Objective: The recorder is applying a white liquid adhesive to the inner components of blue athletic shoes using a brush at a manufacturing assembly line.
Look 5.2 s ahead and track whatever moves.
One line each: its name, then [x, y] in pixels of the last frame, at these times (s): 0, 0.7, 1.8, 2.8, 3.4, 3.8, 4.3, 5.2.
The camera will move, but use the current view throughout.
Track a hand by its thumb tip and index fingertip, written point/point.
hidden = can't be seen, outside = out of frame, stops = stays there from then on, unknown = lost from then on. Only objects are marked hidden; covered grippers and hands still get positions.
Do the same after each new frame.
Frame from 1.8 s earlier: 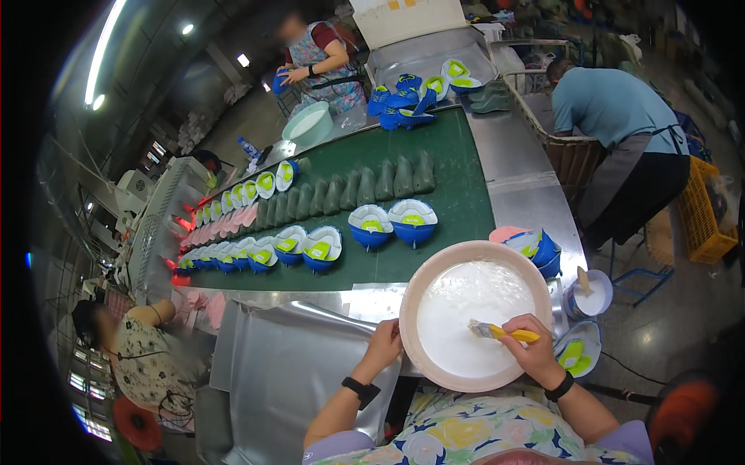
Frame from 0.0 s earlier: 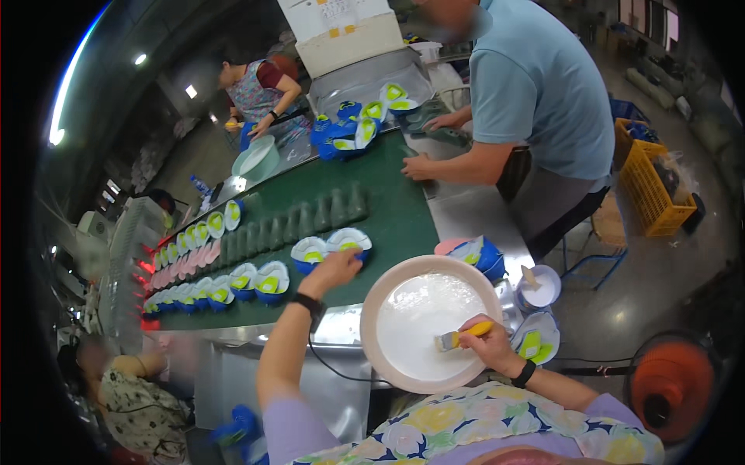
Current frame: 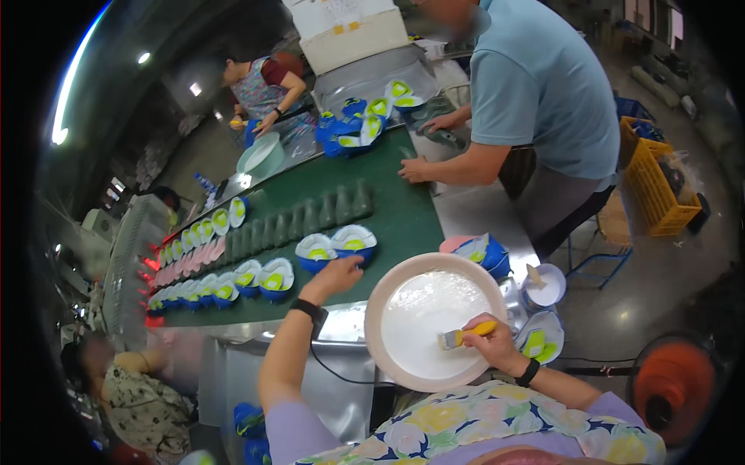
yellow-handled glue brush: [467, 335] [467, 335] [470, 333] [465, 285] [464, 272] [454, 288] [431, 306] [454, 278]
blue shoe upper with green tongue: hidden hidden [368, 278] [356, 289] [390, 287] [397, 279] [410, 340] [407, 320]
left hand: [358, 270]/[359, 257] [346, 240]/[341, 228] [347, 276]/[359, 266] [327, 285]/[334, 272] [355, 281]/[360, 267] [376, 281]/[363, 258] [391, 311]/[408, 306] [369, 298]/[383, 288]
right hand: [464, 336]/[467, 331] [466, 336]/[468, 330] [468, 338]/[471, 330] [464, 291]/[466, 280] [458, 270]/[469, 267] [452, 283]/[456, 282] [432, 320]/[432, 307] [449, 289]/[458, 277]

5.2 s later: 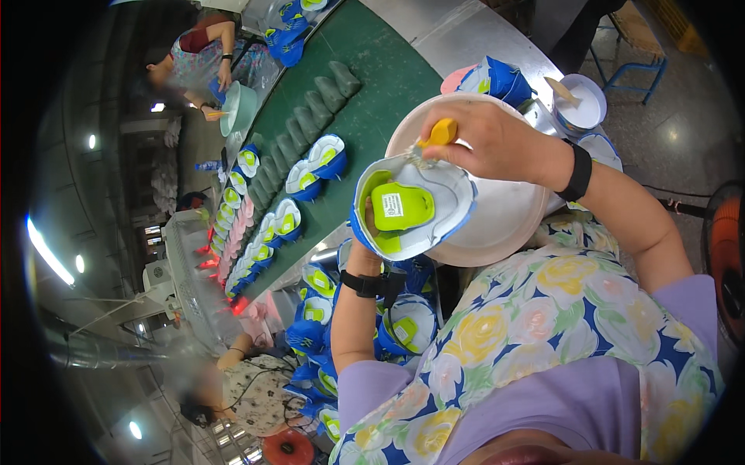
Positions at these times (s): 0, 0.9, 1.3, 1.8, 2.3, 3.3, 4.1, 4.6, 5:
yellow-handled glue brush: [431, 139] [473, 204] [474, 210] [480, 213] [470, 200] [482, 207] [473, 218] [469, 218] [469, 222]
blue shoe upper with green tongue: [411, 207] [274, 115] [289, 85] [289, 85] [289, 85] hidden hidden hidden hidden
blue shoe upper with green tongue: [495, 81] [495, 81] [495, 81] [495, 81] [495, 81] [495, 81] [495, 81] [495, 91] [390, 42]
left hand: [363, 196]/[379, 176] [271, 152]/[277, 150] [324, 210]/[318, 201] [365, 236]/[365, 236] [361, 232]/[359, 227] [307, 278]/[306, 268] [418, 147]/[414, 118] [498, 117]/[485, 64] [384, 65]/[376, 26]
right hand: [432, 157]/[436, 136] [461, 219]/[475, 209] [470, 229]/[477, 210] [480, 220]/[482, 205] [470, 205]/[478, 200] [487, 198]/[484, 191] [471, 220]/[476, 208] [464, 222]/[472, 210] [467, 222]/[471, 211]

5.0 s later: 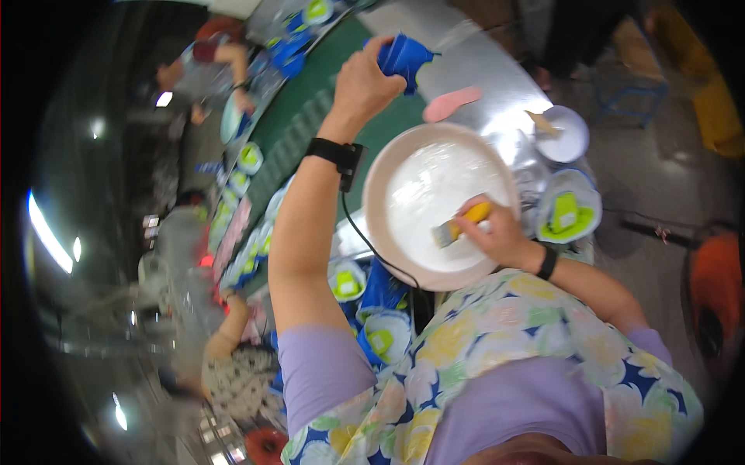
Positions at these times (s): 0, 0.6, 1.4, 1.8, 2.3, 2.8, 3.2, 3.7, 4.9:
yellow-handled glue brush: [461, 224] [468, 219] [476, 211] [472, 212] [467, 209] [427, 255] [389, 190] [408, 176] [386, 216]
blue shoe upper with green tongue: hidden [312, 308] [293, 283] [311, 276] [330, 265] [316, 255] [367, 246] [357, 217] [386, 237]
left hand: [396, 81]/[392, 45] [315, 314]/[300, 302] [314, 292]/[280, 274] [328, 286]/[301, 264] [332, 282]/[314, 269] [308, 271]/[297, 258] [348, 250]/[349, 231] [342, 237]/[332, 214] [376, 230]/[398, 229]
right hand: [459, 224]/[463, 214] [467, 216]/[469, 211] [478, 203]/[478, 198] [474, 207]/[475, 200] [465, 204]/[467, 197] [430, 261]/[427, 252] [389, 201]/[389, 184] [394, 178]/[414, 165] [389, 230]/[387, 216]

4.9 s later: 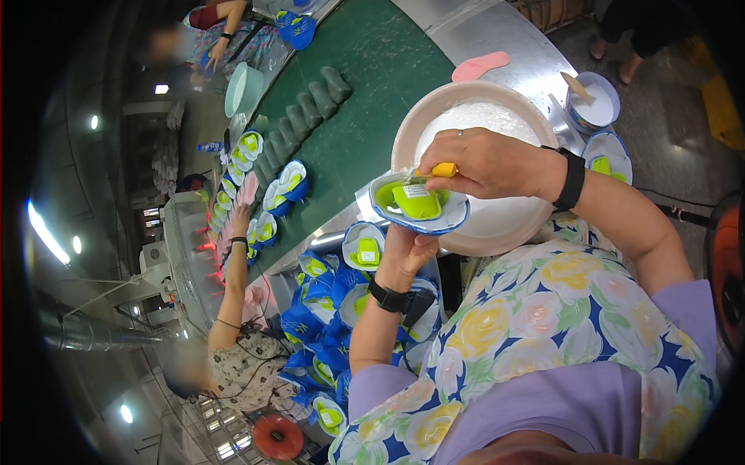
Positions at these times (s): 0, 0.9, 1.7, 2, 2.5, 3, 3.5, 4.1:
yellow-handled glue brush: [431, 173] [450, 141] [501, 155] [503, 166] [508, 170] [487, 183] [478, 211] [494, 166]
blue shoe upper with green tongue: [419, 203] [406, 203] [364, 130] [386, 125] [353, 143] stops
blue shoe upper with green tongue: [364, 248] [364, 248] [364, 248] [364, 248] [364, 248] [372, 236] [381, 230] [370, 153]
left hand: [405, 198]/[429, 195] [377, 193]/[389, 172] [365, 143]/[363, 136] [390, 140]/[379, 134] [353, 229]/[342, 220] [379, 250]/[369, 235] [385, 240]/[390, 224] [359, 159]/[361, 142]
right hand: [434, 188]/[431, 173] [445, 160]/[449, 139] [497, 148]/[506, 146] [500, 158]/[508, 155] [506, 158]/[509, 155] [483, 183]/[489, 172] [480, 215]/[478, 203] [498, 162]/[495, 155]

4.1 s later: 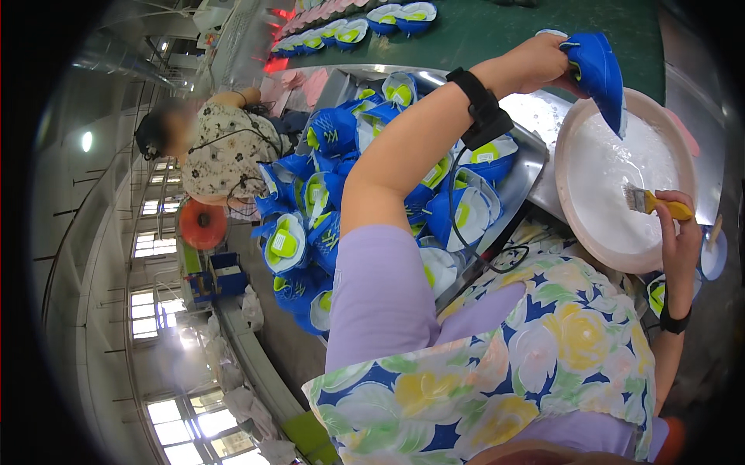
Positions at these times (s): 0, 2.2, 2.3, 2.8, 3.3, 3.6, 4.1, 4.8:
yellow-handled glue brush: [656, 203] [672, 172] [675, 162] [693, 158] [685, 178] [670, 197] [625, 184] [598, 178]
blue shoe upper with green tongue: [595, 76] [619, 179] [634, 164] [637, 164] [596, 54] [579, 35] [583, 52] [568, 44]
left hand: [579, 67]/[591, 60] [580, 121]/[604, 147] [582, 117]/[607, 147] [586, 100]/[600, 107] [551, 47]/[561, 48] [561, 46]/[556, 34] [557, 55]/[561, 45] [592, 56]/[590, 53]
right hand: [662, 206]/[664, 199] [666, 191]/[677, 175] [662, 176]/[672, 164] [682, 167]/[693, 159] [688, 170]/[690, 174] [679, 186]/[680, 186] [607, 175]/[597, 150] [582, 188]/[573, 165]

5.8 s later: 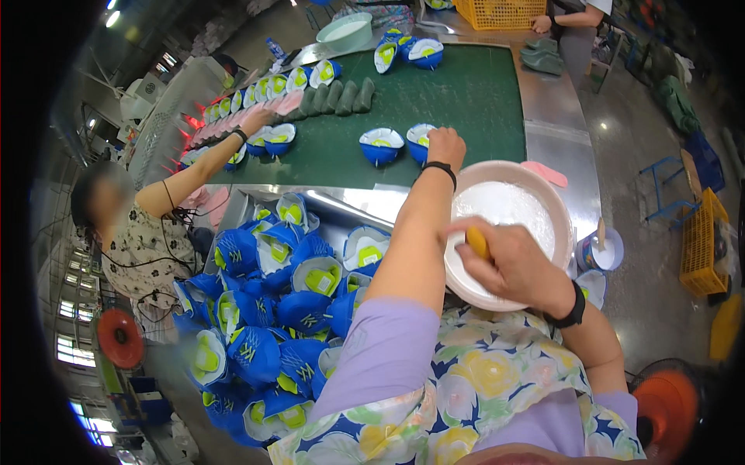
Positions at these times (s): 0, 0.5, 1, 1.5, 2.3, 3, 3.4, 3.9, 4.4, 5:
yellow-handled glue brush: [476, 242] [470, 246] [473, 250] [544, 241] [531, 265] [529, 265] [528, 266] [533, 253] [531, 261] [522, 245]
blue shoe upper with green tongue: [381, 145] [381, 145] [381, 145] [380, 145] [362, 151] [370, 146] [395, 144] [397, 137] stops
blue shoe upper with green tongue: [367, 251] [367, 251] [367, 251] [367, 251] [367, 251] [367, 251] [367, 251] [367, 251] [369, 247] [381, 242]
left hand: [453, 147]/[451, 146] [455, 146]/[453, 146] [460, 144]/[458, 144] [388, 139]/[378, 139] [394, 138]/[367, 132] [363, 147]/[341, 168] [392, 149]/[384, 154] [352, 160]/[350, 152] [383, 276]/[389, 242] [357, 256]/[364, 230]
right hand: [463, 252]/[452, 235] [460, 255]/[447, 234] [463, 256]/[453, 237] [530, 230]/[530, 220] [537, 266]/[542, 263] [536, 264]/[539, 263] [535, 265]/[537, 263] [547, 253]/[542, 252] [542, 256]/[539, 257] [524, 240]/[524, 238]

